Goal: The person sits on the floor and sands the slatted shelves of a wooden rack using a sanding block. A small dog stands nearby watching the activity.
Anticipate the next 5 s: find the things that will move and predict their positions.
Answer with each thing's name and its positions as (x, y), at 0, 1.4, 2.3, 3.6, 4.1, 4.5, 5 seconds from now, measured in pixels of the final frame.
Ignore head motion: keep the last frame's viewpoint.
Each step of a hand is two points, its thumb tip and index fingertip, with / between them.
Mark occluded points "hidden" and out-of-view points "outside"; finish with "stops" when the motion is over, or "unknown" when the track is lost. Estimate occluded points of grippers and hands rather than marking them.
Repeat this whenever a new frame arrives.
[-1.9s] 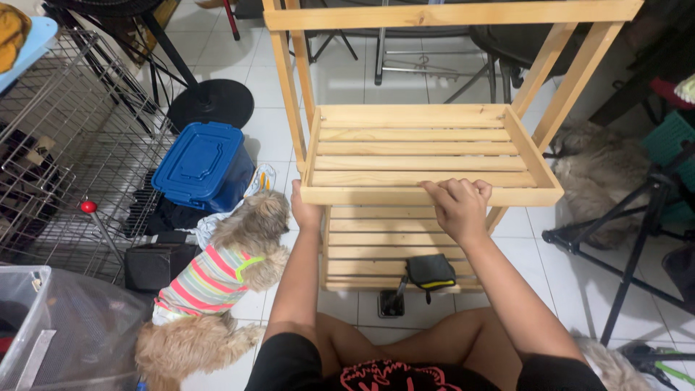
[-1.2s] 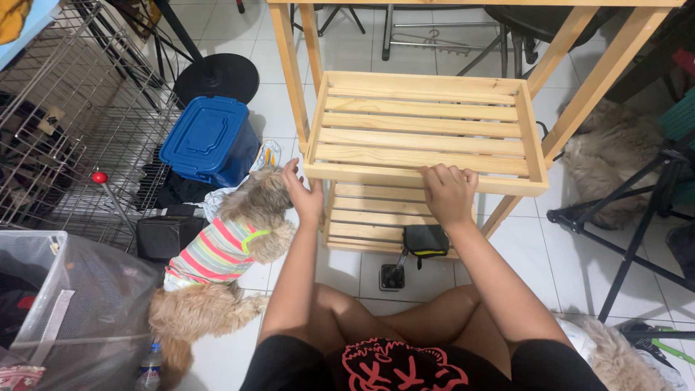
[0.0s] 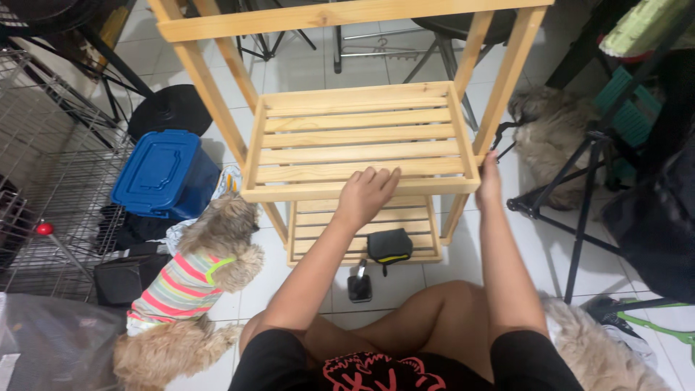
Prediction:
wooden rack frame: (364, 190) (357, 188) (365, 191) (353, 161) stops
hinged slatted wooden shelf: (361, 141) (354, 133) (364, 135) (358, 127) (375, 87) (365, 64) (372, 89)
left hand: (389, 189)/(400, 167) (382, 169)/(392, 155) (337, 236)/(338, 229) (348, 251)/(348, 255) (350, 250)/(350, 255) (350, 247)/(349, 250) (336, 248)/(342, 244)
right hand: (495, 154)/(475, 148) (480, 164)/(458, 161) (472, 163)/(468, 165) (358, 157)/(353, 156) (365, 101)/(349, 83) (363, 77)/(361, 50) (387, 285)/(372, 256)

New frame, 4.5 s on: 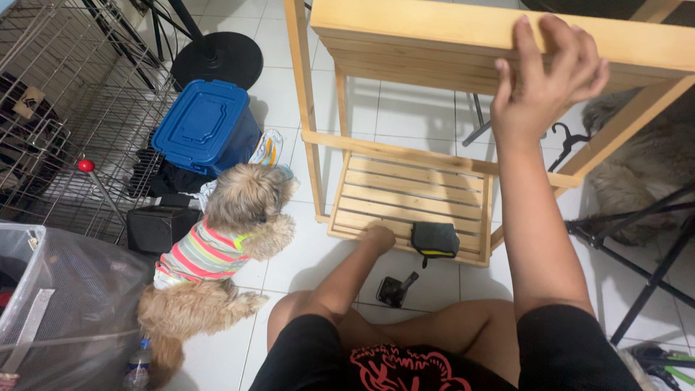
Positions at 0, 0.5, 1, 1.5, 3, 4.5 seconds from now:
hinged slatted wooden shelf: (489, 49) (472, 69) stops
dark gray and yellow sanding pad: (434, 239) (434, 239) (434, 239) (434, 232) (445, 207) (450, 218)
dark spray bottle: (394, 290) (394, 290) (401, 284) (376, 257) (390, 251) (393, 282)
left hand: (391, 237)/(387, 239) (379, 237)/(385, 234) (404, 299)/(413, 253) (387, 250)/(385, 222) (416, 234)/(414, 232) (405, 293)/(419, 258)
right hand: (499, 70)/(514, 36) (433, 290)/(422, 257) (408, 274)/(405, 272) (443, 264)/(435, 230) (457, 223)/(455, 207) (454, 217)/(454, 211)

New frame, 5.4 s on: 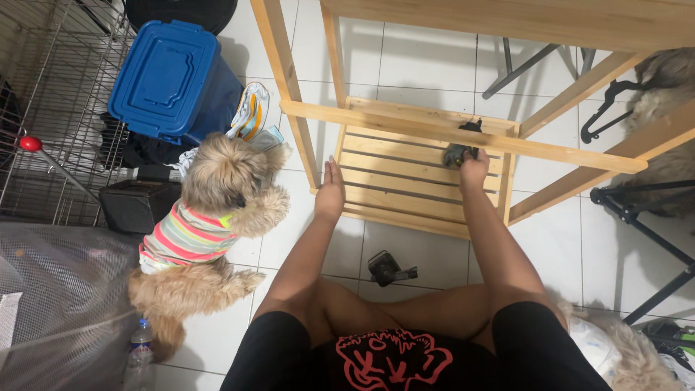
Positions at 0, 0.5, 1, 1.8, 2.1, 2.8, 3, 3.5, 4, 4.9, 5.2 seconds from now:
dark gray and yellow sanding pad: (462, 147) (434, 140) (363, 96) (395, 116) (403, 112) (379, 117) (404, 119) (473, 128) (482, 128) (355, 109) (373, 115)
left hand: (333, 189)/(329, 161) (337, 187)/(336, 160) (338, 179)/(338, 148) stops
right hand: (465, 149)/(467, 142) (439, 145)/(439, 135) (365, 114)/(371, 95) (393, 136)/(390, 108) (403, 125)/(405, 105) (377, 125)/(375, 111) (403, 129)/(402, 114) (463, 136)/(472, 118) (482, 139)/(494, 118) (354, 120)/(350, 105) (374, 125)/(369, 110)

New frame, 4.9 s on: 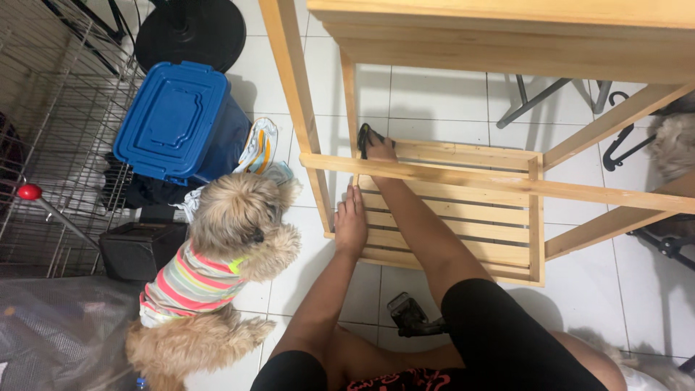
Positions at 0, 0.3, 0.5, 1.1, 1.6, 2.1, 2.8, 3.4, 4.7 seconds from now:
dark gray and yellow sanding pad: (367, 139) (387, 144) (408, 147) (503, 160) (517, 159) (437, 146) (402, 136) (375, 134) (515, 143)
right hand: (367, 151)/(362, 135) (387, 155)/(382, 140) (410, 156)/(406, 141) (496, 170)/(504, 153) (519, 162)/(526, 147) (429, 154)/(438, 139) (412, 150)/(412, 134) (383, 150)/(379, 132) (522, 136)/(528, 137)

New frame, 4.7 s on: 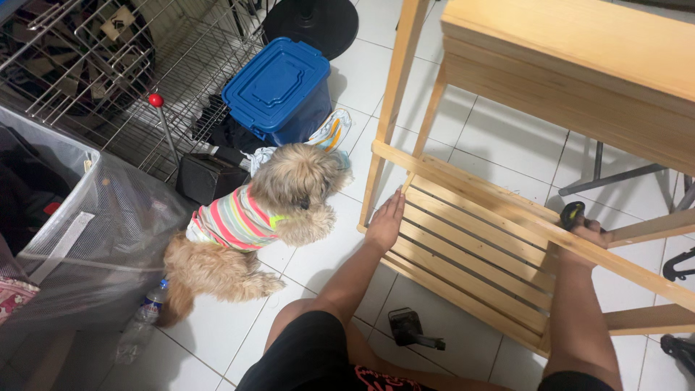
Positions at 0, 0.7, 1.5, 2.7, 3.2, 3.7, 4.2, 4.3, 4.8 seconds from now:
dark gray and yellow sanding pad: (572, 216) (500, 184) (437, 155) (554, 225) (541, 215) (430, 174) (443, 184) (451, 188) (505, 219)
right hand: (582, 211)/(587, 215) (498, 193)/(504, 184) (432, 163)/(434, 150) (559, 237)/(561, 219) (547, 221)/(552, 209) (425, 184)/(426, 177) (440, 194)/(442, 186) (449, 200)/(449, 191) (500, 230)/(503, 221)

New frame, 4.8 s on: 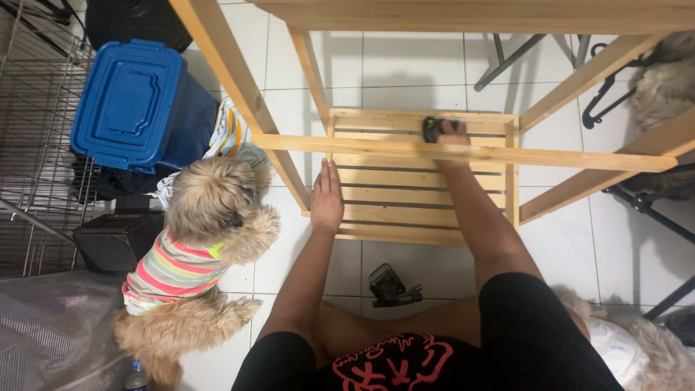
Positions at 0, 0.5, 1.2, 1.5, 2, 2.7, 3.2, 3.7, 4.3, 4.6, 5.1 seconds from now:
dark gray and yellow sanding pad: (437, 129) (483, 133) (348, 122) (375, 124) (446, 127) (495, 130) (484, 135) (404, 131) (354, 134) (346, 137) (363, 136)
right hand: (436, 143)/(436, 132) (475, 145)/(485, 139) (345, 135)/(343, 123) (378, 139)/(373, 125) (445, 143)/(445, 130) (492, 141)/(500, 141) (478, 141)/(487, 137) (401, 140)/(407, 133) (356, 150)/(357, 132) (354, 150)/(348, 137) (368, 147)/(363, 130)

